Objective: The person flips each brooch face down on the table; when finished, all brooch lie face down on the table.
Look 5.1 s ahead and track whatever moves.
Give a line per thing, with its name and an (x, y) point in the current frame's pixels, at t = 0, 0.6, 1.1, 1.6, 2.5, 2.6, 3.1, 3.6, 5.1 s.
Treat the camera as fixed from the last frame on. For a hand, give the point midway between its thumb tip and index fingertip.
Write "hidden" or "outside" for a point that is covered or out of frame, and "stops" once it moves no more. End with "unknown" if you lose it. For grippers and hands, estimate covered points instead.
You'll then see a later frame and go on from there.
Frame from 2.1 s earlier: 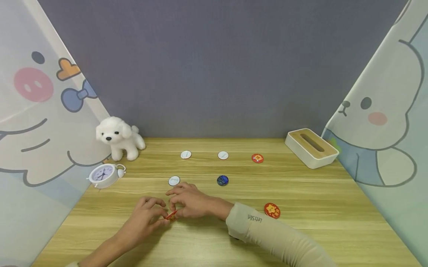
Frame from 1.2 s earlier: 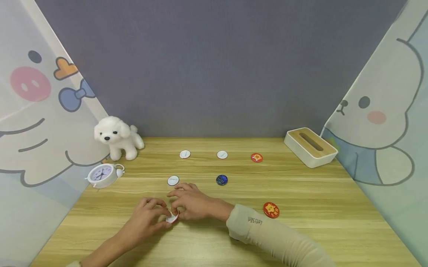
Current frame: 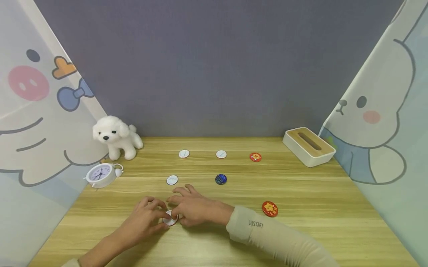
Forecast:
left hand: (166, 230) (166, 229) (172, 209) (201, 186) (214, 179) (215, 179) (218, 180) stops
right hand: (175, 226) (175, 226) (201, 193) (226, 177) (223, 180) stops

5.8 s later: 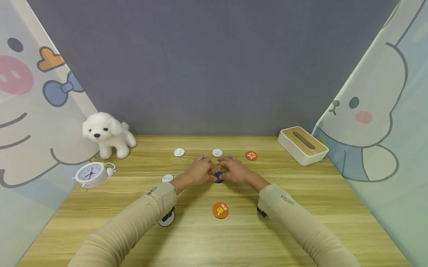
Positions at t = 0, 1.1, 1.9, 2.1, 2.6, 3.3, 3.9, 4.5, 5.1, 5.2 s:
left hand: (214, 181) (214, 180) (215, 180) (215, 182) (215, 185) (214, 185) (216, 184) (214, 198) (216, 211) (216, 211)
right hand: (219, 178) (220, 177) (220, 179) (220, 180) (221, 184) (223, 183) (222, 183) (226, 202) (223, 212) (223, 212)

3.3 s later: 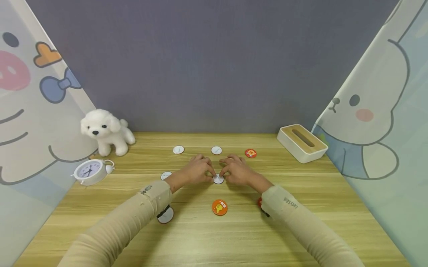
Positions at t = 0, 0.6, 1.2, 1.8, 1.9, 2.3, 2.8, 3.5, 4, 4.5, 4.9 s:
left hand: (214, 183) (215, 181) (214, 195) (215, 208) (215, 208) (216, 212) (216, 212) (214, 212) (214, 213) (216, 208) (214, 209)
right hand: (222, 180) (222, 180) (225, 200) (222, 209) (222, 209) (220, 211) (220, 212) (221, 212) (223, 209) stops

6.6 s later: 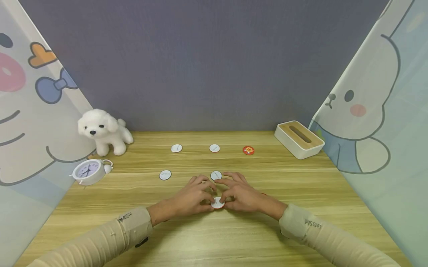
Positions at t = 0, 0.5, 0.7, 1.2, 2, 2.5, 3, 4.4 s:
left hand: (213, 212) (211, 212) (211, 212) (212, 212) (231, 199) (249, 198) (257, 201) (261, 203)
right hand: (222, 210) (223, 210) (223, 210) (223, 212) (246, 191) (265, 199) (268, 203) (265, 204)

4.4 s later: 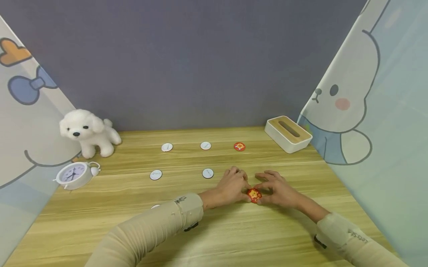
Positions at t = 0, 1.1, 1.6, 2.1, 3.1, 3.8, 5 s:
left hand: (253, 198) (253, 198) (252, 198) (253, 196) (253, 202) (251, 204) (234, 151)
right hand: (256, 199) (257, 199) (258, 197) (260, 196) (260, 203) (261, 202) (253, 146)

